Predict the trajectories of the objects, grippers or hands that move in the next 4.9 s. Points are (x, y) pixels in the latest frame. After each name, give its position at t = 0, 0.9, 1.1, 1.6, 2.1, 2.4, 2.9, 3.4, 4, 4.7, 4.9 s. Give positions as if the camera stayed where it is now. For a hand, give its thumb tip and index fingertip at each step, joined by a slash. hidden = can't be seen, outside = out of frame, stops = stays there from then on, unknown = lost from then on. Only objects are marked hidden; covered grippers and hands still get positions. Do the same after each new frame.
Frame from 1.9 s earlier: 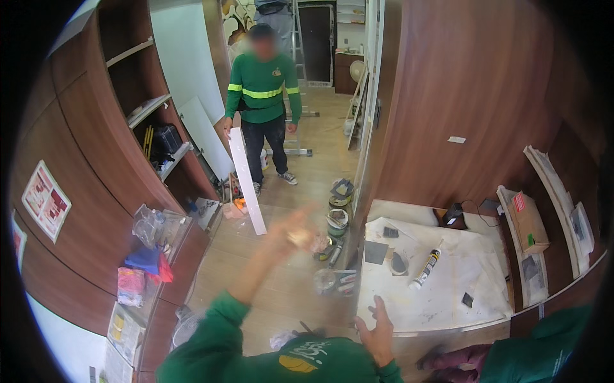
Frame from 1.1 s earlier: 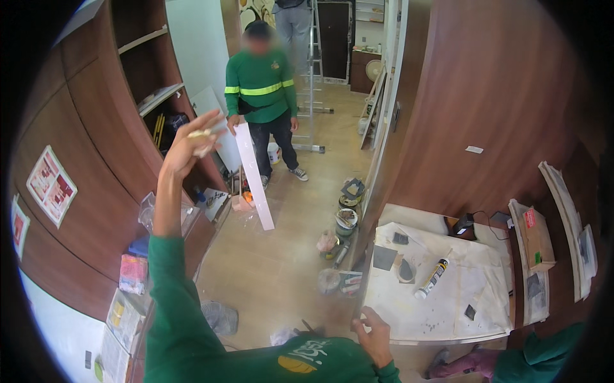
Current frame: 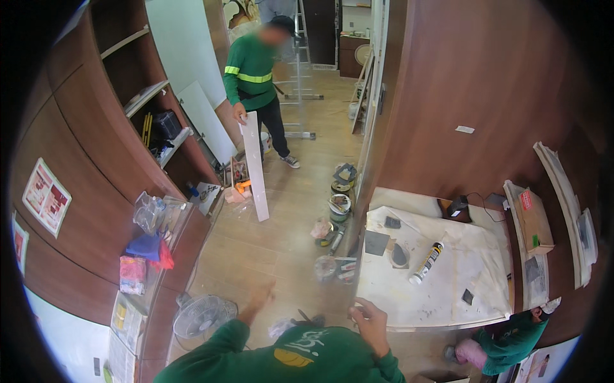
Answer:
crumpled masking tape wad: (219, 208) (265, 223) (269, 218) (378, 296) (382, 305) (382, 290) hidden hidden hidden hidden hidden
left hand: (274, 286)/(271, 289) (249, 205)/(268, 212) (244, 196)/(280, 211) (339, 272)/(376, 293) (372, 284)/(387, 295) (382, 277)/(385, 283) (395, 214)/(397, 211) (422, 208)/(420, 205) (397, 199)/(401, 195) (390, 194)/(392, 191) (389, 194)/(390, 190)
right hand: (351, 311)/(355, 301) (319, 316)/(316, 307) (332, 309)/(332, 300) (367, 300)/(376, 290) (389, 304)/(390, 289) (382, 292)/(394, 270) (432, 292)/(427, 295) (457, 290)/(454, 289) (493, 279)/(492, 277) (511, 312)/(512, 312) (511, 331)/(510, 332)

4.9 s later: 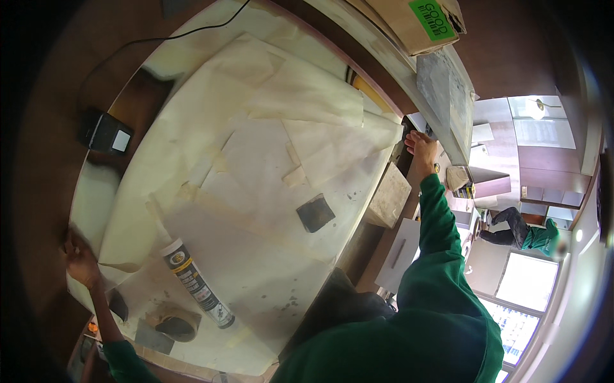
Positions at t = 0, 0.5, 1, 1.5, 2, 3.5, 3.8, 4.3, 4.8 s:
dark gray rectangular scraper blade: (153, 337) (153, 337) (153, 337) (153, 337) (153, 337) hidden hidden (382, 285) (448, 220)
left hand: (74, 236)/(69, 229) (72, 241)/(67, 234) (76, 240)/(72, 231) (79, 227)/(74, 221) (83, 211)/(81, 209) (75, 219)/(73, 214) (74, 220)/(70, 215) (62, 225)/(59, 223) (209, 152)/(208, 145)
right hand: (413, 132)/(411, 131) (402, 120)/(394, 119) (349, 64)/(344, 58) (224, 234)/(213, 228) (172, 351)/(156, 343) (133, 314)/(132, 312) (168, 354)/(165, 349) (391, 274)/(361, 276) (472, 224)/(430, 202)

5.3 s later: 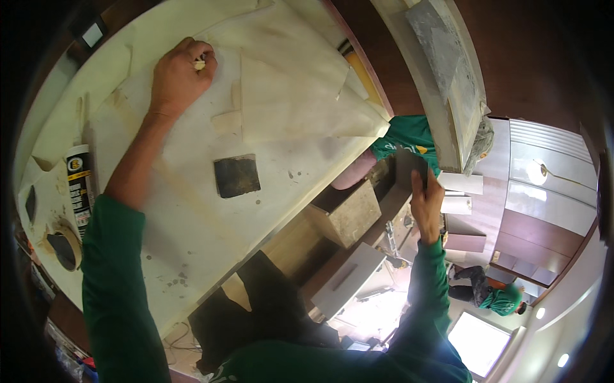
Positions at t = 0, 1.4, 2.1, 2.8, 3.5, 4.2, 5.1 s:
crumpled masking tape wad: (199, 64) (189, 69) (176, 68) (161, 66) (168, 65) stops
dark gray rectangular scraper blade: (411, 170) (409, 154) (369, 131) (340, 126) (316, 131) stops
left hand: (207, 55)/(207, 52) (200, 57)/(200, 55) (193, 57)/(188, 54) (179, 58)/(175, 54) (188, 55)/(183, 53) stops
right hand: (417, 171)/(417, 170) (422, 160)/(423, 153) (373, 131)/(364, 130) (345, 129)/(342, 128) (372, 116)/(372, 112) (374, 119)/(378, 119) (380, 114)/(367, 119)

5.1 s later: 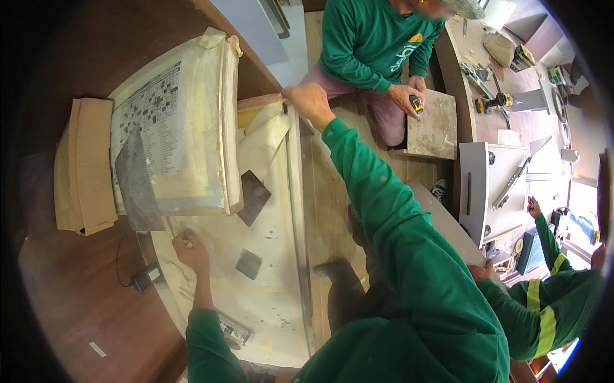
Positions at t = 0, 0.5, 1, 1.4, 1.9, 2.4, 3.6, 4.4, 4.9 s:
crumpled masking tape wad: (188, 244) (188, 245) (189, 246) (188, 246) (189, 245) (187, 244) (216, 248) (191, 205) (201, 207)
dark gray rectangular scraper blade: (252, 198) (252, 198) (252, 198) (252, 198) (252, 198) (252, 198) (252, 198) (284, 154) (290, 123)
left hand: (187, 232)/(185, 232) (187, 233)/(186, 234) (187, 233)/(186, 234) (187, 233)/(186, 234) (187, 234)/(185, 234) (189, 230)/(187, 234) (222, 241)/(221, 234) (192, 194)/(190, 195) (206, 192)/(198, 196)
right hand: (288, 91)/(293, 102) (285, 97)/(285, 107) (288, 102)/(290, 104) (281, 103)/(284, 109) (306, 105)/(302, 108) (284, 191)/(282, 191) (262, 209)/(270, 196) (289, 145)/(286, 150) (291, 116)/(288, 120)

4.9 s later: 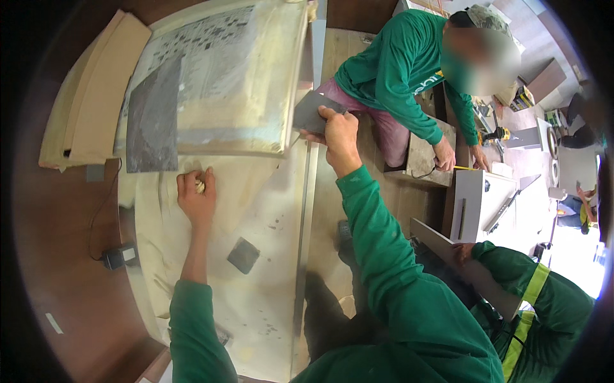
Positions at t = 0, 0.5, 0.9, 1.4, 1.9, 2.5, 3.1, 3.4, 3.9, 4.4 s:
dark gray rectangular scraper blade: (318, 114) (305, 114) (307, 114) (308, 115) (304, 115) (301, 115) (303, 115) (303, 117) (315, 113) (298, 135)
left hand: (209, 170)/(200, 172) (202, 179)/(194, 169) (202, 183)/(194, 172) (201, 181)/(193, 172) (201, 183)/(192, 174) stops
right hand: (322, 106)/(315, 111) (315, 108)/(311, 113) (316, 107)/(314, 107) (317, 107)/(312, 113) (315, 110)/(312, 113) (312, 110)/(311, 112) (314, 108)/(310, 112) (313, 111)/(309, 113) (323, 103)/(324, 110) (302, 126)/(308, 135)

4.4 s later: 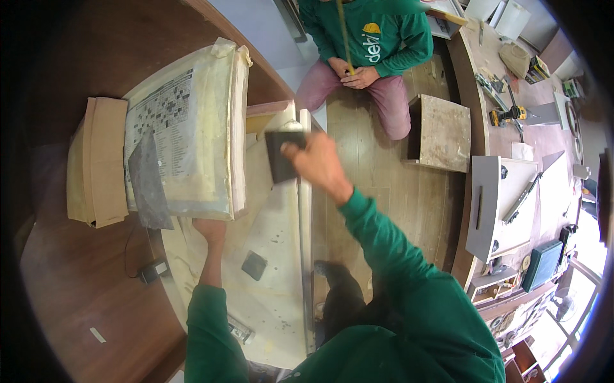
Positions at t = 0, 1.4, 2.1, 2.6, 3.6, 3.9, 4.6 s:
dark gray rectangular scraper blade: (285, 156) (259, 198) (260, 198) (257, 198) stops
pink-stained masking tape strip: hidden (278, 105) (281, 106) (264, 108) (235, 115) stops
left hand: (218, 202)/(209, 199) (278, 114)/(268, 109) (278, 103)/(274, 105) (258, 104)/(255, 106) (215, 135)/(211, 135) (213, 138)/(208, 137) (213, 127)/(208, 125)
right hand: (285, 149)/(295, 154) (259, 196)/(260, 169) (260, 201)/(260, 174) (258, 198)/(259, 169) (258, 197)/(259, 165) stops

